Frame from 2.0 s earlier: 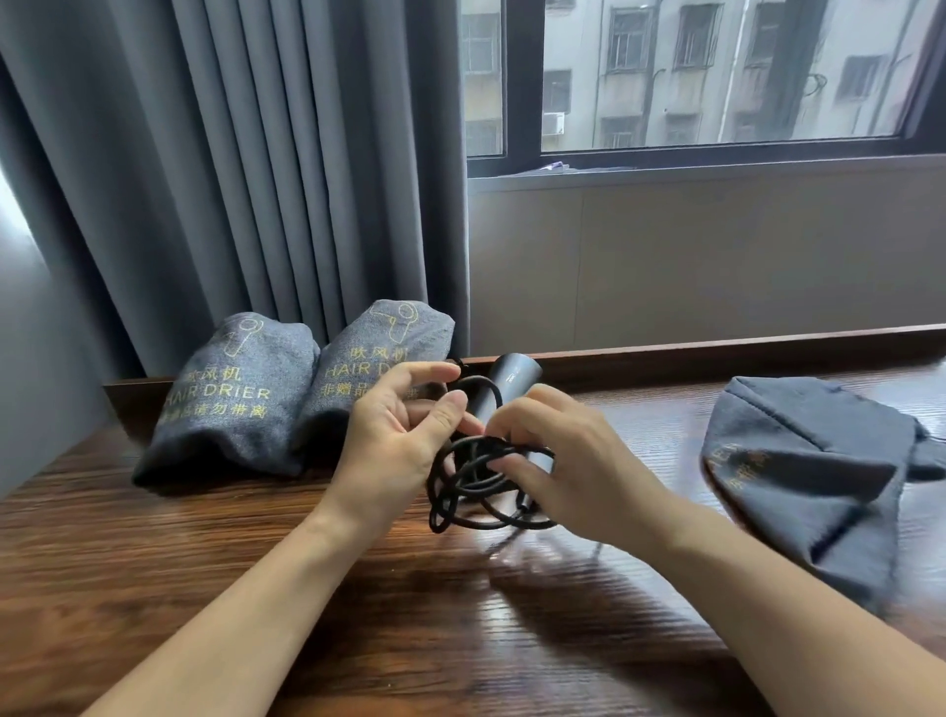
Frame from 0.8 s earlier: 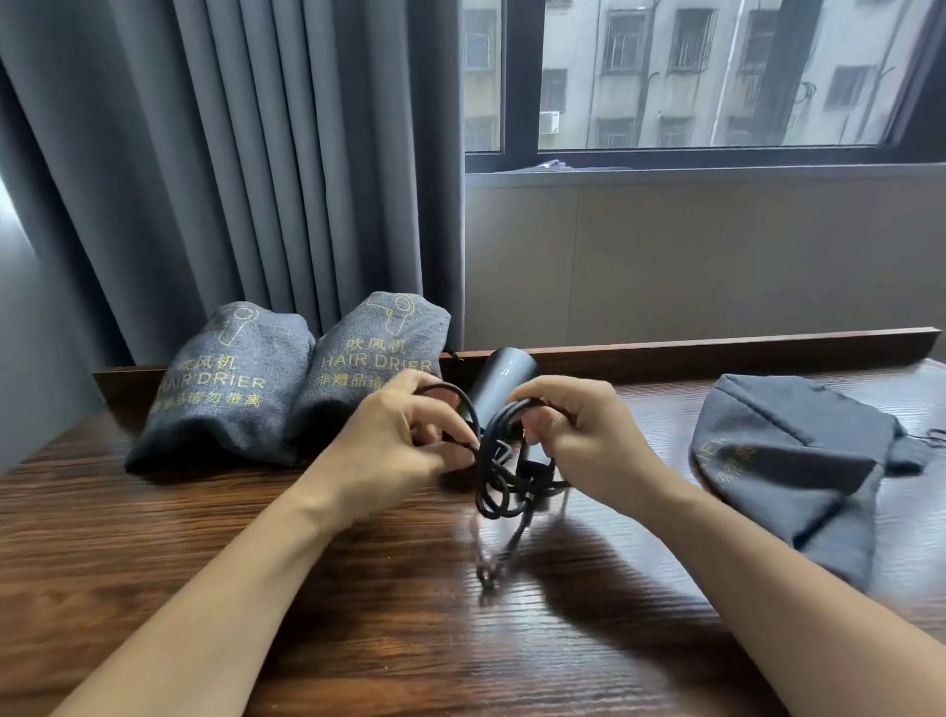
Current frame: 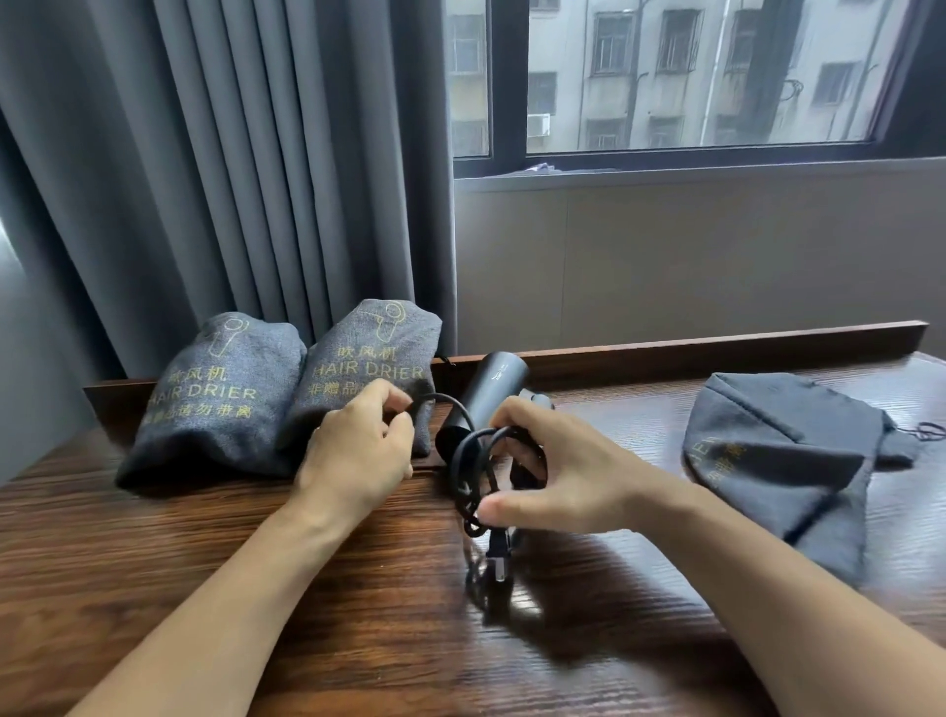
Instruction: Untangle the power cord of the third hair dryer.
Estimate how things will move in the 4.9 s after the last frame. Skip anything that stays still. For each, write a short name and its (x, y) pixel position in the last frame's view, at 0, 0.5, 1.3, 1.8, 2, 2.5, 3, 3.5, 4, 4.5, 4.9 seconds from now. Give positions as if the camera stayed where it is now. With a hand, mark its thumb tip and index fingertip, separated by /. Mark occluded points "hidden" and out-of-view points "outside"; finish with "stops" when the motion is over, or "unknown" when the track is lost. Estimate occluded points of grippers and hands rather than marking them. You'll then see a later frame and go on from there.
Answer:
black power cord with plug: (479, 466) (464, 479) (478, 467) (534, 444) (537, 447) (541, 438) (547, 448) (511, 408) (489, 390) (469, 398) (486, 414)
left hand: (406, 412)/(413, 405) (432, 428)/(449, 433) (316, 340)/(331, 349) (327, 364)/(346, 353) (332, 376)/(352, 368) (376, 441)/(404, 415) (472, 507)/(450, 491) (417, 380)/(420, 385) (421, 378)/(428, 379) (427, 396)/(437, 411) (457, 431)/(473, 450)
right hand: (480, 506)/(506, 461) (465, 525)/(502, 459) (511, 422)/(508, 421) (565, 377)/(557, 376) (556, 380)/(548, 378) (566, 381)/(558, 376) (537, 390)/(535, 381) (594, 367)/(591, 342) (524, 382)/(530, 384) (499, 422)/(514, 431) (527, 414)/(546, 412)

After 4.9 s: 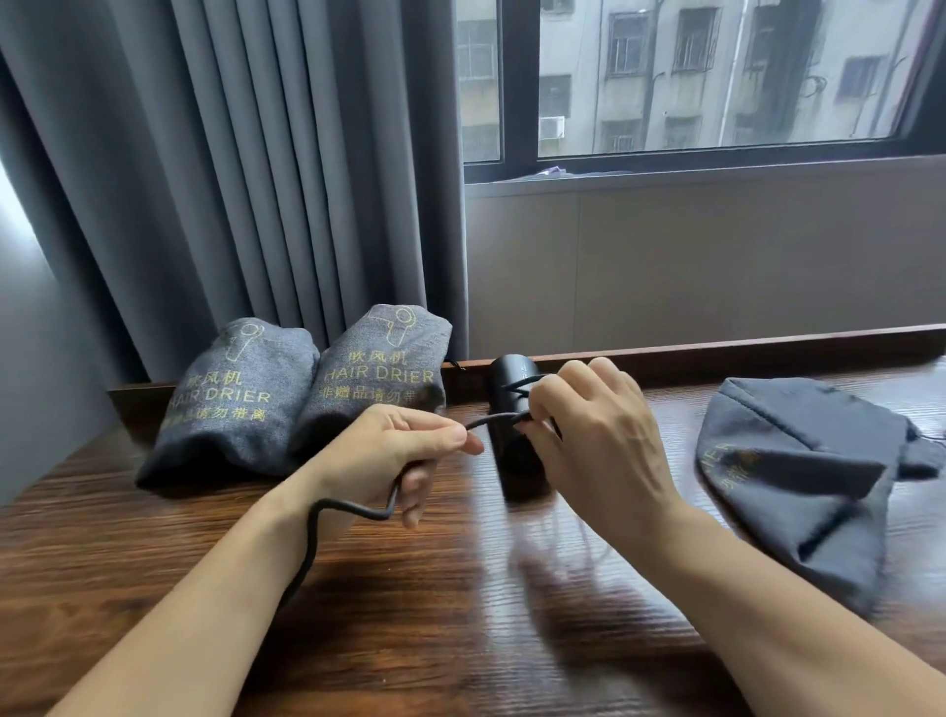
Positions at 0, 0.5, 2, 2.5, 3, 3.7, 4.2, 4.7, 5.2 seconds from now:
black power cord with plug: (492, 418) (489, 400) (503, 434) (505, 479) (526, 455) (503, 487) (514, 483) (503, 464) (507, 464)
left hand: (463, 435)/(480, 455) (461, 428)/(451, 408) (443, 402)/(435, 428) (481, 434)/(465, 449) (459, 418)/(454, 444) (482, 431)/(471, 450) (465, 415)/(456, 436) (456, 406)/(452, 432) (441, 416)/(441, 438)
right hand: (534, 419)/(553, 417) (542, 394)/(554, 404) (567, 376)/(554, 377) (526, 438)/(473, 408) (627, 364)/(635, 368) (529, 464)/(509, 443) (561, 385)/(536, 373) (531, 413)/(542, 423) (581, 365)/(584, 393)

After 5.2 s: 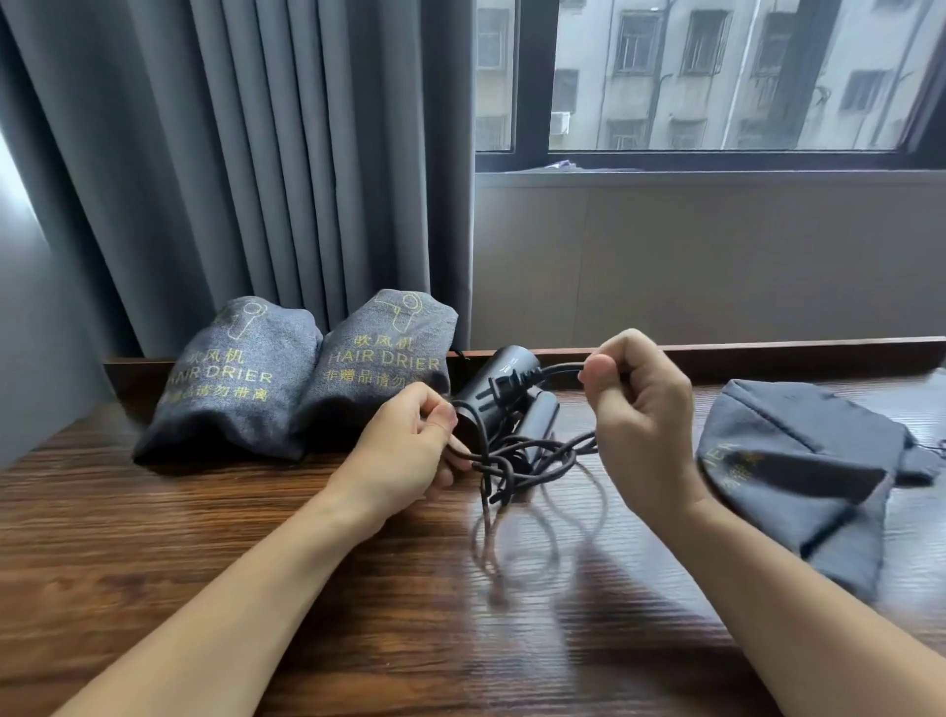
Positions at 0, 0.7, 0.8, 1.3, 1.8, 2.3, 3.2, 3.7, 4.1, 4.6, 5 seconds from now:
black power cord with plug: (514, 454) (547, 467) (553, 470) (554, 459) (529, 463) (511, 457) (469, 449) (478, 477) (487, 478) (484, 490) (482, 471)
left hand: (448, 404)/(448, 426) (476, 415)/(486, 432) (479, 390)/(487, 445) (484, 452)/(480, 400) (462, 411)/(469, 389) (430, 387)/(438, 368) (425, 371)/(436, 359) (481, 404)/(476, 348) (457, 476)/(477, 333) (482, 475)/(488, 323) (417, 549)/(383, 541)
right hand: (594, 358)/(597, 387) (659, 326)/(658, 318) (660, 326)/(656, 318) (693, 321)/(679, 314) (587, 371)/(585, 380) (524, 412)/(519, 430) (554, 461)/(547, 473) (540, 469)/(576, 534) (557, 452)/(517, 457) (504, 464)/(518, 486) (537, 406)/(536, 413)

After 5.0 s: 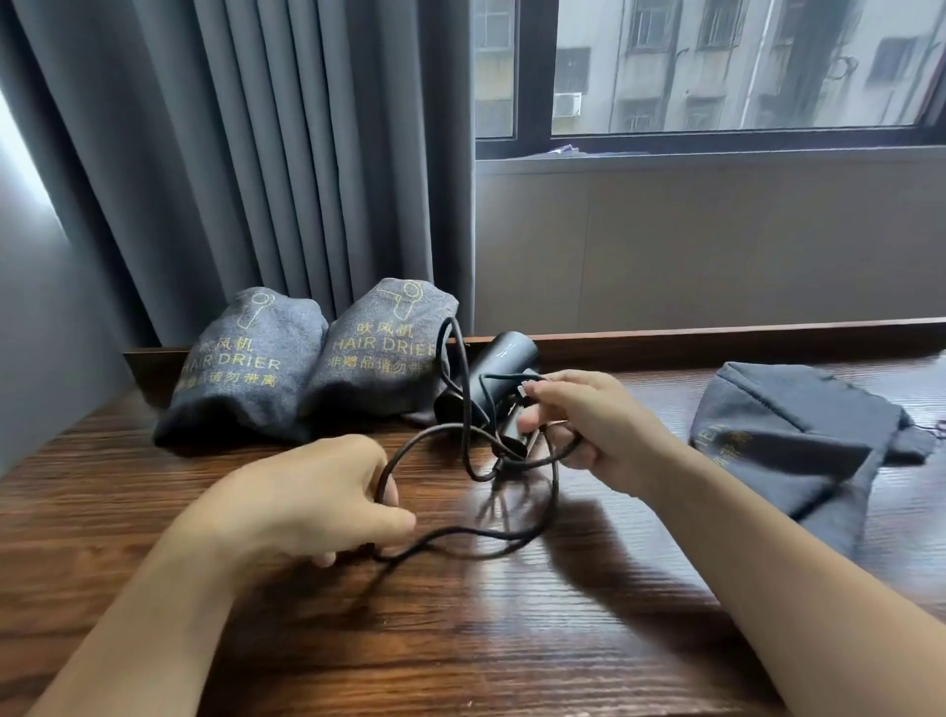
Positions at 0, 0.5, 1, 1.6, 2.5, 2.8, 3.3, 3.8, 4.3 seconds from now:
black power cord with plug: (476, 451) (473, 419) (485, 448) (505, 444) (530, 438) (522, 439) (505, 421) (515, 414) (515, 412)
left hand: (413, 522)/(383, 515) (367, 363)/(382, 371) (399, 410)/(401, 411) (464, 377)/(473, 311) (474, 412)/(443, 436) (489, 424)/(474, 443) (390, 350)/(381, 363) (417, 333)/(395, 377) (424, 383)/(416, 435)
right hand: (530, 389)/(529, 396) (534, 392)/(525, 399) (537, 397)/(538, 399) (504, 373)/(493, 401) (600, 322)/(576, 322) (603, 329)/(593, 325) (587, 335)/(570, 343) (595, 353)/(570, 359) (571, 428)/(559, 440)

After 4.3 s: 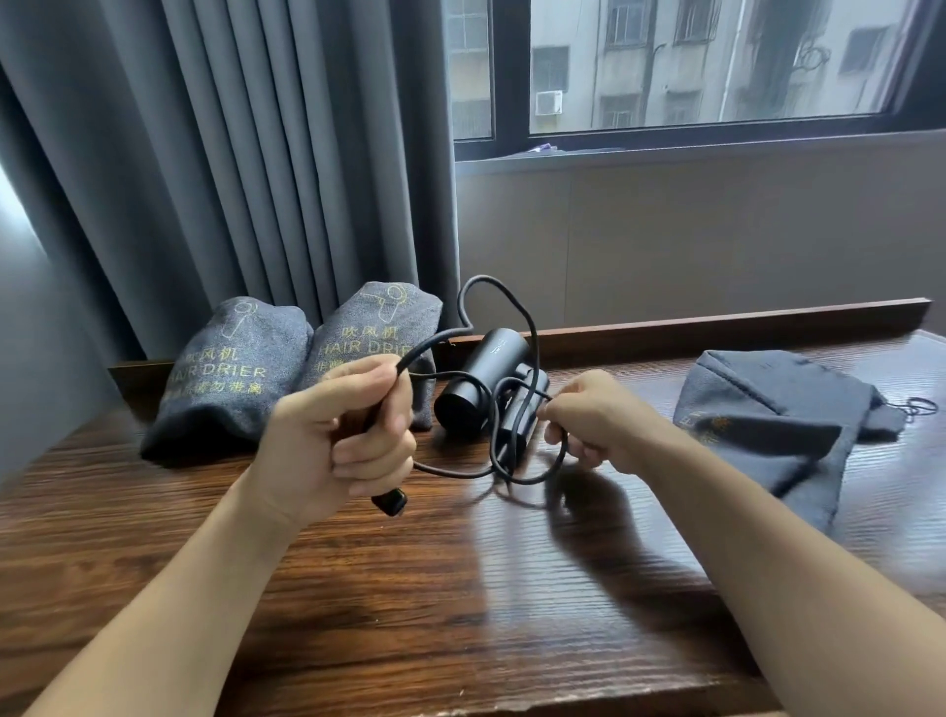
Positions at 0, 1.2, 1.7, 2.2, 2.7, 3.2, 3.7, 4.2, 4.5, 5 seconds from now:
black power cord with plug: (498, 407) (476, 400) (486, 403) (500, 422) (478, 413) (479, 416) (468, 438) (440, 463) (455, 476) (452, 480)
left hand: (404, 381)/(399, 432) (358, 459)/(400, 456) (431, 375)/(462, 377) (470, 390)/(485, 374) (431, 359)/(423, 379) (418, 401)/(403, 426) (353, 340)/(364, 355) (401, 360)/(404, 316) (426, 383)/(438, 342) (429, 466)/(379, 510)
right hand: (556, 421)/(545, 434) (552, 360)/(504, 354) (516, 353)/(491, 363) (482, 394)/(486, 390) (512, 376)/(515, 400) (571, 351)/(560, 355) (555, 309)/(575, 398) (441, 427)/(493, 501) (507, 371)/(513, 465) (520, 451)/(490, 455)

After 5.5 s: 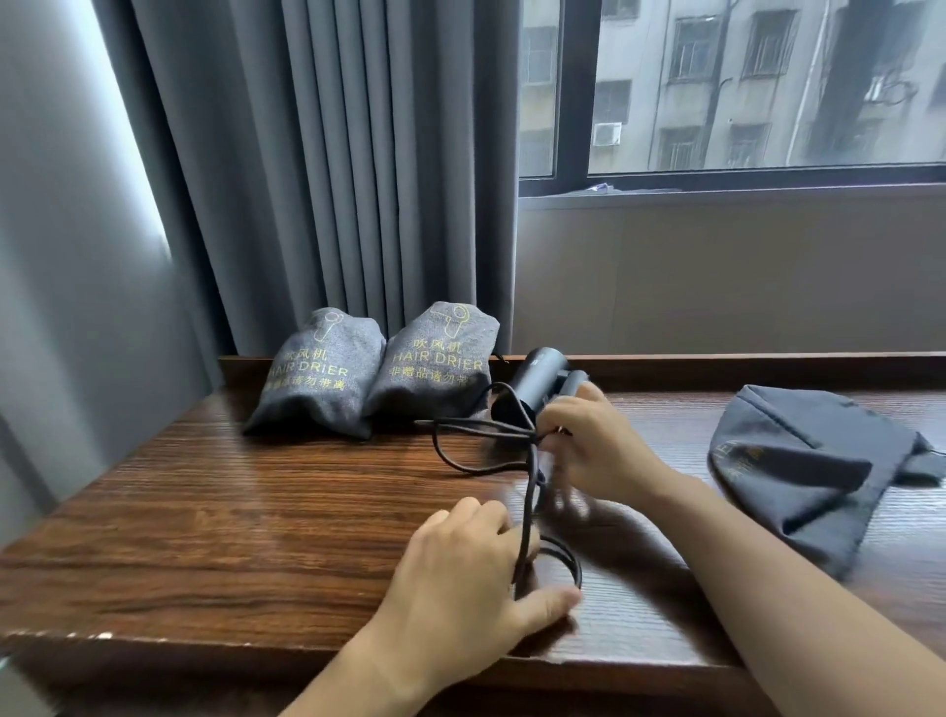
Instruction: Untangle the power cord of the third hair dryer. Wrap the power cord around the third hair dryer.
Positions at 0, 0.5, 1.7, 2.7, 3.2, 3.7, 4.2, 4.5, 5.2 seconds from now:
black folding hair dryer: (532, 387) (532, 387) (574, 407) (539, 175) (477, 143) (340, 97) (386, 155) (466, 205) (521, 243)
black power cord with plug: (525, 466) (488, 438) (512, 452) (495, 476) (538, 435) (490, 410) (541, 318) (606, 301) (662, 310)
left hand: (578, 597)/(517, 569) (343, 467)/(318, 486) (362, 457)/(390, 463) (440, 249)/(428, 242) (510, 247)/(520, 219) (386, 151)/(380, 150) (426, 217)/(397, 204) (485, 270)/(469, 252) (519, 301)/(520, 301)
right hand: (551, 441)/(547, 450) (617, 374)/(601, 375) (530, 394)/(566, 394) (558, 185)/(516, 201) (507, 135)/(458, 188) (425, 355)/(427, 380) (505, 267)/(520, 279) (495, 231)/(549, 237) (553, 242)/(582, 236)

